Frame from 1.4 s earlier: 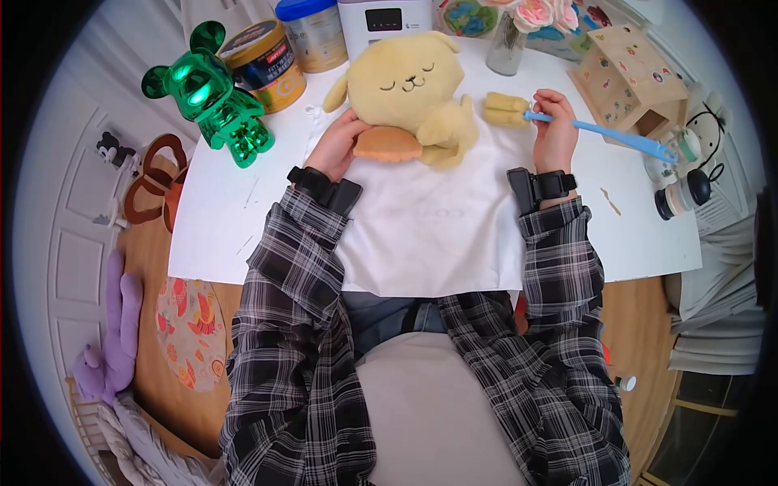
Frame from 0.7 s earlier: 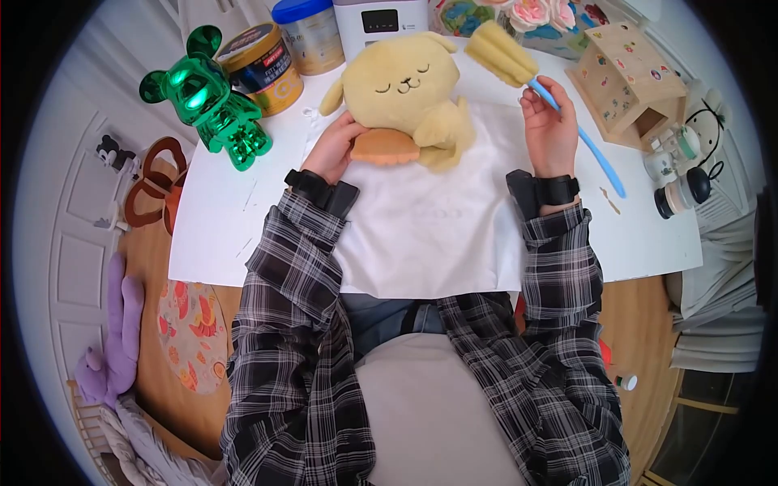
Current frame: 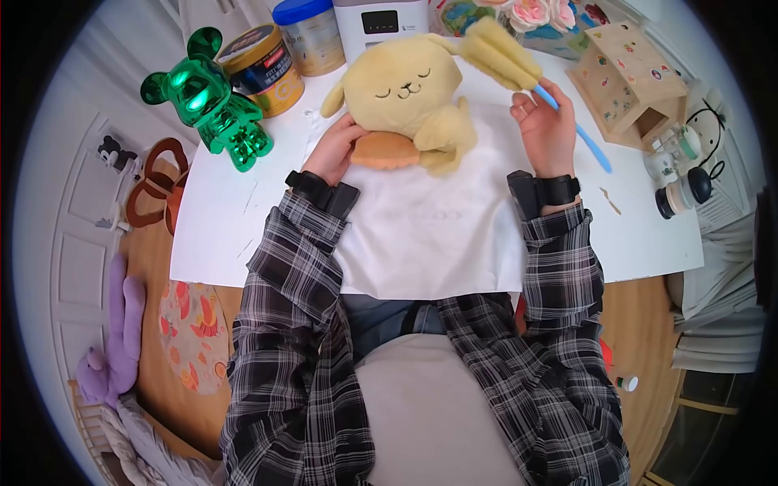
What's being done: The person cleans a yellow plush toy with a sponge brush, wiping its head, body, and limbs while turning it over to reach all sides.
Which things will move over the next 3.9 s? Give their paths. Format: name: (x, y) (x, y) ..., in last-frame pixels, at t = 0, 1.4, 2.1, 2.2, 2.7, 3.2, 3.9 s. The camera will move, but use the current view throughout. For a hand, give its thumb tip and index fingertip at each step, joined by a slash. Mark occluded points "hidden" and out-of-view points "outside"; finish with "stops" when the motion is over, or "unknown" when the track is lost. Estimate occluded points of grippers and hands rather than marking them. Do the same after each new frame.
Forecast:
sponge brush with blue handle: (539, 90) (545, 98) (530, 107) (530, 107) (527, 106) (530, 105) (523, 105)
right hand: (548, 88)/(526, 79) (555, 90)/(535, 85) (531, 95)/(509, 97) (531, 95)/(509, 97) (529, 95)/(506, 99) (531, 94)/(508, 98) (523, 92)/(502, 95)

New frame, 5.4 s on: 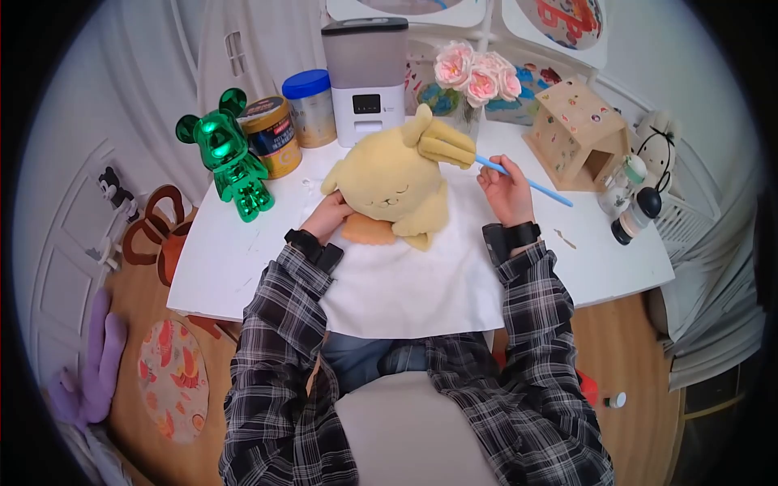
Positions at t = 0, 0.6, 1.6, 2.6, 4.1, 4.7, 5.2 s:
sponge brush with blue handle: (494, 165) (496, 170) (487, 169) (489, 165) (494, 183) (495, 184) (502, 181)
right hand: (506, 157)/(491, 161) (506, 162)/(496, 160) (494, 163)/(483, 163) (499, 159)/(482, 160) (496, 170)/(485, 166) (495, 172)/(487, 163) (504, 161)/(480, 157)

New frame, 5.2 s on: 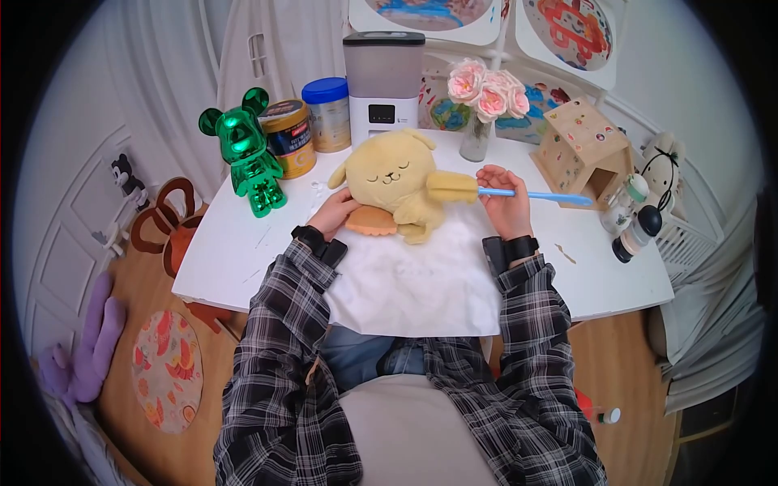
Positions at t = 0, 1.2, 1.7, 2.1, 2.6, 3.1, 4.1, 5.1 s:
right hand: (508, 174)/(485, 169) (497, 187)/(491, 182) (502, 184)/(494, 179) (499, 184)/(492, 180) (498, 183)/(492, 177) (496, 185)/(491, 179) (486, 185)/(478, 179) (488, 180)/(480, 181)

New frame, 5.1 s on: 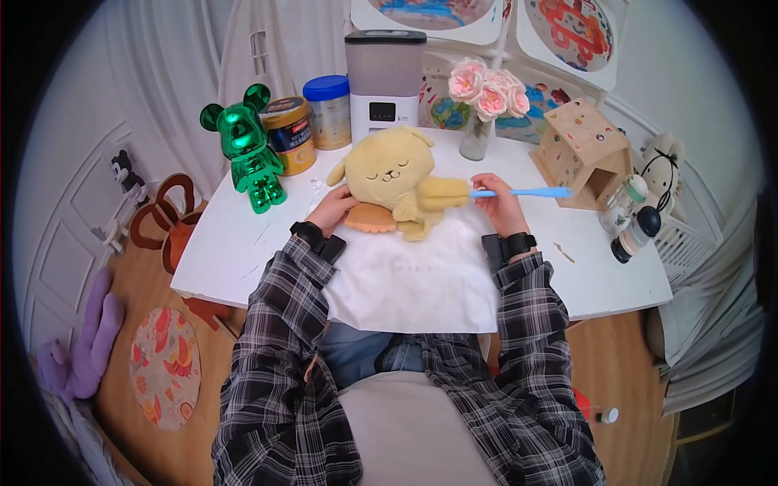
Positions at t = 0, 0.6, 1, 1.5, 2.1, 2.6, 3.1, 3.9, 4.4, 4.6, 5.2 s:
yellow plush dog: (389, 182) (390, 181) (389, 182) (389, 181) (390, 182) (389, 181) (376, 175) (371, 169) stops
sponge brush with blue handle: (494, 192) (512, 184) (520, 179) (521, 169) (486, 144) (495, 137) (423, 161) (433, 150) (519, 162) (510, 168) (508, 151)
left hand: (362, 199)/(370, 187) (363, 196)/(371, 187) (363, 197)/(370, 188) (364, 196)/(371, 189) (364, 197)/(372, 188) (363, 197)/(371, 188) (351, 185)/(357, 179) stops
right hand: (488, 178)/(479, 179) (499, 171)/(503, 162) (503, 185)/(519, 147) (505, 177)/(526, 145) (472, 192)/(469, 163) (491, 182)/(479, 159) (456, 196)/(443, 169) (463, 190)/(450, 165) (489, 183)/(486, 166) (491, 176)/(489, 168) (546, 170)/(551, 145)

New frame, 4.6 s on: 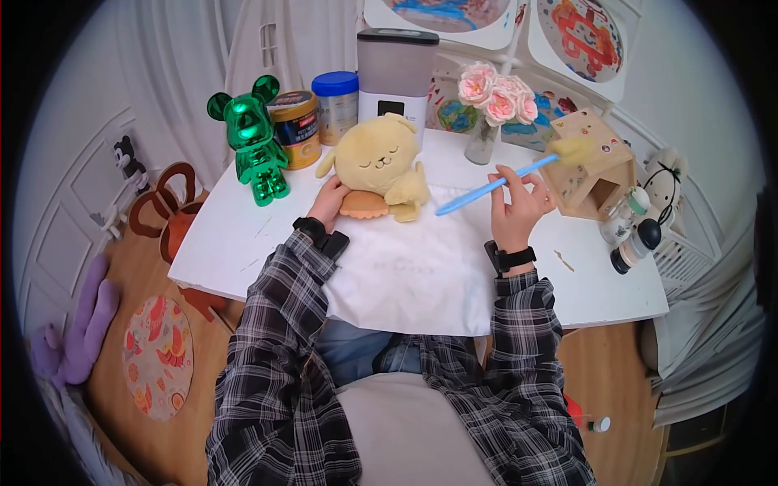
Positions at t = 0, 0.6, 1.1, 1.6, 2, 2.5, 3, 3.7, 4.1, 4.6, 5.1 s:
sponge brush with blue handle: (517, 174) (515, 157) (518, 190) (501, 188) (489, 177) (490, 183) (515, 163) (523, 191) (534, 183) (496, 184) (512, 177)
right hand: (498, 181)/(496, 173) (553, 178)/(558, 154) (524, 174)/(515, 161) (524, 181)/(511, 180) (507, 175)/(493, 171) (509, 173)/(494, 175) (554, 181)/(535, 157) (530, 176)/(517, 161) (524, 176)/(511, 168) (503, 177)/(486, 179) (505, 166)/(491, 167)

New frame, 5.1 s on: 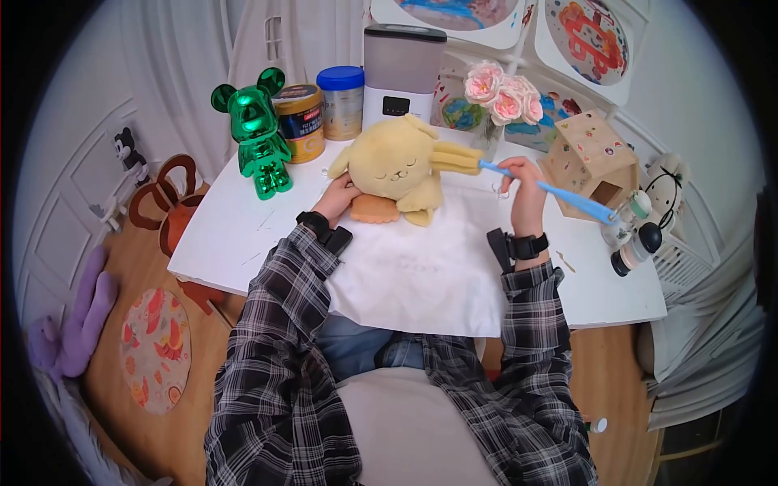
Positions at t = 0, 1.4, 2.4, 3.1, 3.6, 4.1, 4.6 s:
yellow plush dog: (393, 170) (401, 176) (396, 161) (398, 160) (398, 160) (397, 157) (390, 154)
sponge brush with blue handle: (520, 177) (462, 167) (433, 190) (424, 202) (414, 212) (416, 224) (464, 212)
left hand: (367, 185)/(369, 173) (386, 185)/(391, 173) (384, 170)/(386, 162) (378, 169)/(382, 162) stops
right hand: (513, 165)/(499, 166) (474, 167)/(460, 160) (425, 189)/(423, 166) (413, 193)/(405, 183) (401, 200)/(396, 194) (401, 206)/(394, 203) (443, 184)/(436, 185)

